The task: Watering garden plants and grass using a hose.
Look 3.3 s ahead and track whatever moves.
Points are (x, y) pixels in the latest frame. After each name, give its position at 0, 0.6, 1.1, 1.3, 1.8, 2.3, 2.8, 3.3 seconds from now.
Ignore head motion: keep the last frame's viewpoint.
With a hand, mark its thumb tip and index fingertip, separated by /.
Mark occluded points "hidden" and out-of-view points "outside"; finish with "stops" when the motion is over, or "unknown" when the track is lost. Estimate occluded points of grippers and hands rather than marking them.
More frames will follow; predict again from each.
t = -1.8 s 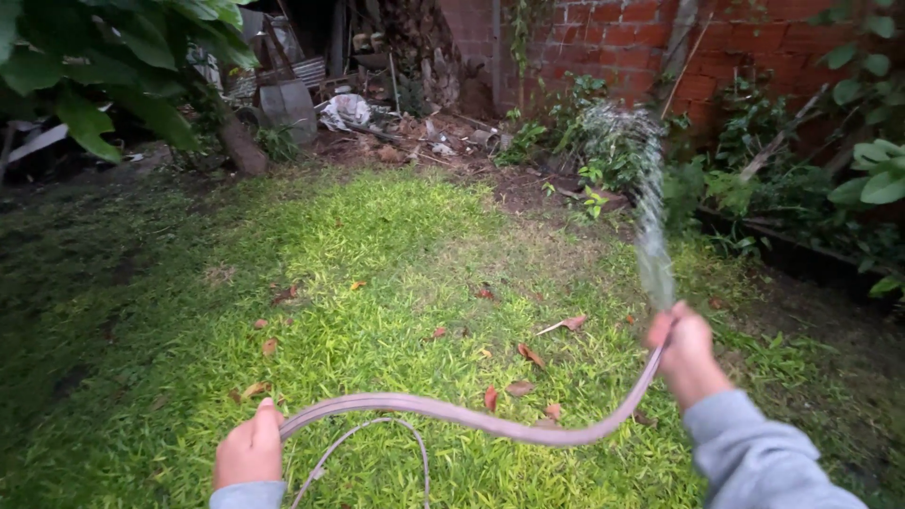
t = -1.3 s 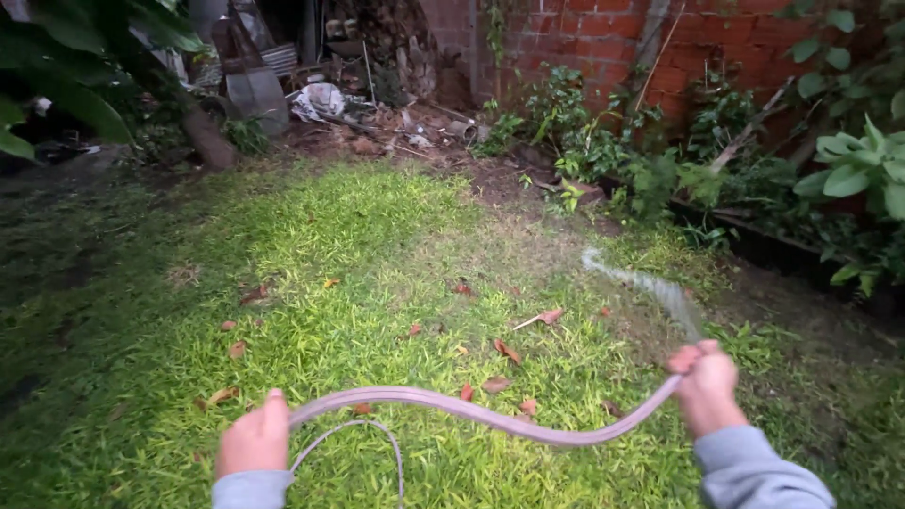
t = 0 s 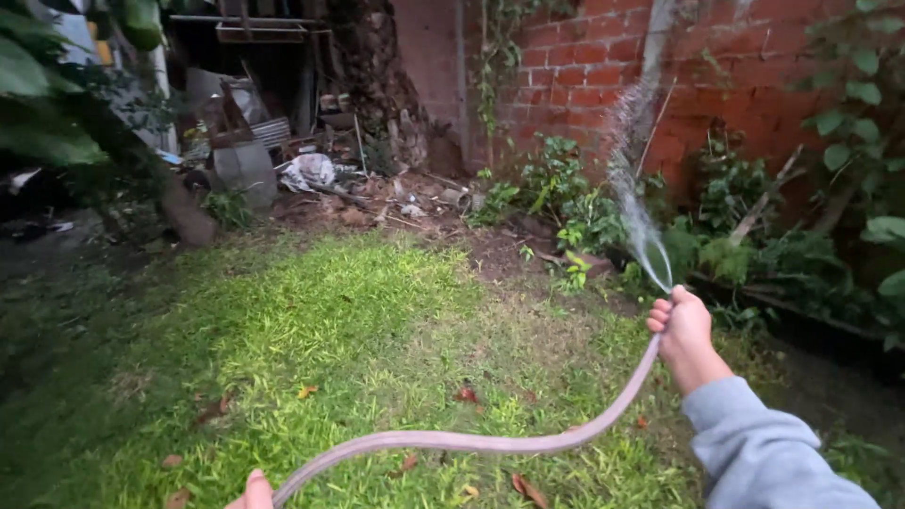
pinkish-grey garden hose: (481, 444) (477, 399) (496, 371) (512, 364) (536, 366) (580, 387) (597, 386) (620, 394)
left hand: (244, 459)/(269, 489) (284, 400)/(304, 443) (322, 368)/(335, 402) (339, 350)/(351, 384) (365, 356)/(371, 385) (392, 353)/(398, 382) (408, 340)/(413, 370) (429, 332)/(434, 364)
right hand: (681, 284)/(680, 297) (647, 290)/(640, 295) (666, 271)/(667, 272) (691, 271)/(686, 272) (753, 277)/(748, 281) (849, 320)/(850, 325) (879, 353)/(882, 356) outside

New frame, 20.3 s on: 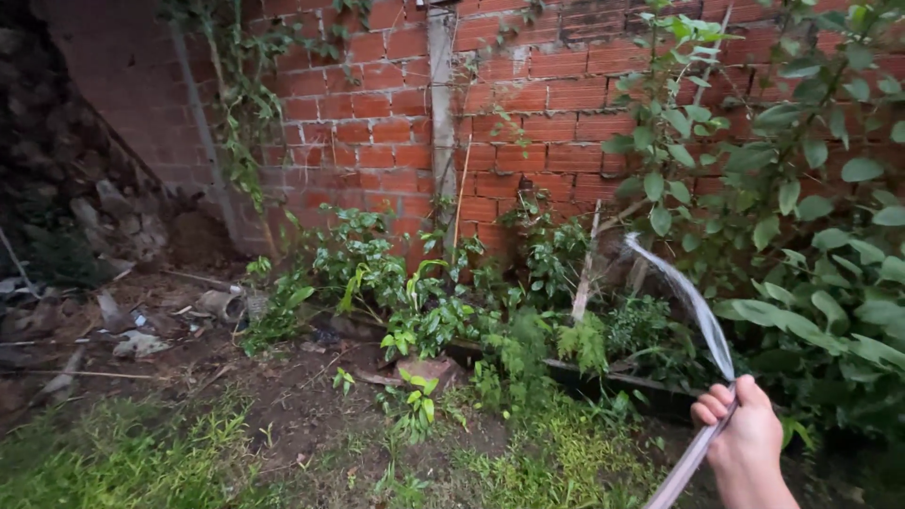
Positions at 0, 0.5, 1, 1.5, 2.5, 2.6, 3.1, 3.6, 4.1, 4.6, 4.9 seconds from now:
pinkish-grey garden hose: (676, 478) outside outside outside outside outside outside outside outside stops
right hand: (748, 376)/(743, 383) (745, 356)/(737, 367) (740, 364)/(733, 375) (738, 364)/(728, 373) (746, 376)/(733, 383) (749, 382)/(737, 390) (757, 388)/(747, 396) (755, 388)/(744, 402) (771, 393)/(763, 407) (775, 397)/(764, 407) (782, 402)/(773, 411)

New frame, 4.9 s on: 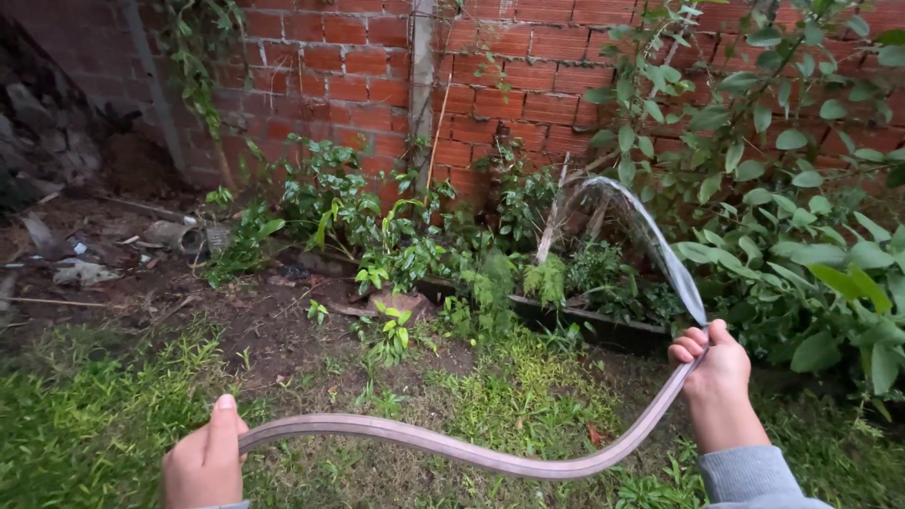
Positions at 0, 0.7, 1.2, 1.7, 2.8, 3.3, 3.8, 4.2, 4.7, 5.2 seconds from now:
pinkish-grey garden hose: (481, 457) (492, 450) (500, 426) (510, 259) (490, 340) (508, 321) (518, 332) (506, 348) (506, 353) (494, 358)
left hand: (223, 405)/(252, 453) (238, 398)/(268, 445) (298, 404)/(278, 411) (368, 219)/(332, 252) (317, 338)/(302, 360) (342, 303)/(321, 341) (358, 315)/(331, 352) (332, 323)/(314, 359) (329, 326)/(305, 367) (313, 335)/(295, 370)
right hand: (723, 319)/(715, 326) (767, 337)/(753, 342) (787, 335)/(774, 341) (728, 314)/(735, 313) (686, 278)/(685, 275) (711, 285)/(710, 283) (750, 286)/(735, 292) (725, 293)/(719, 296) (734, 295)/(724, 294) (709, 286)/(702, 288)

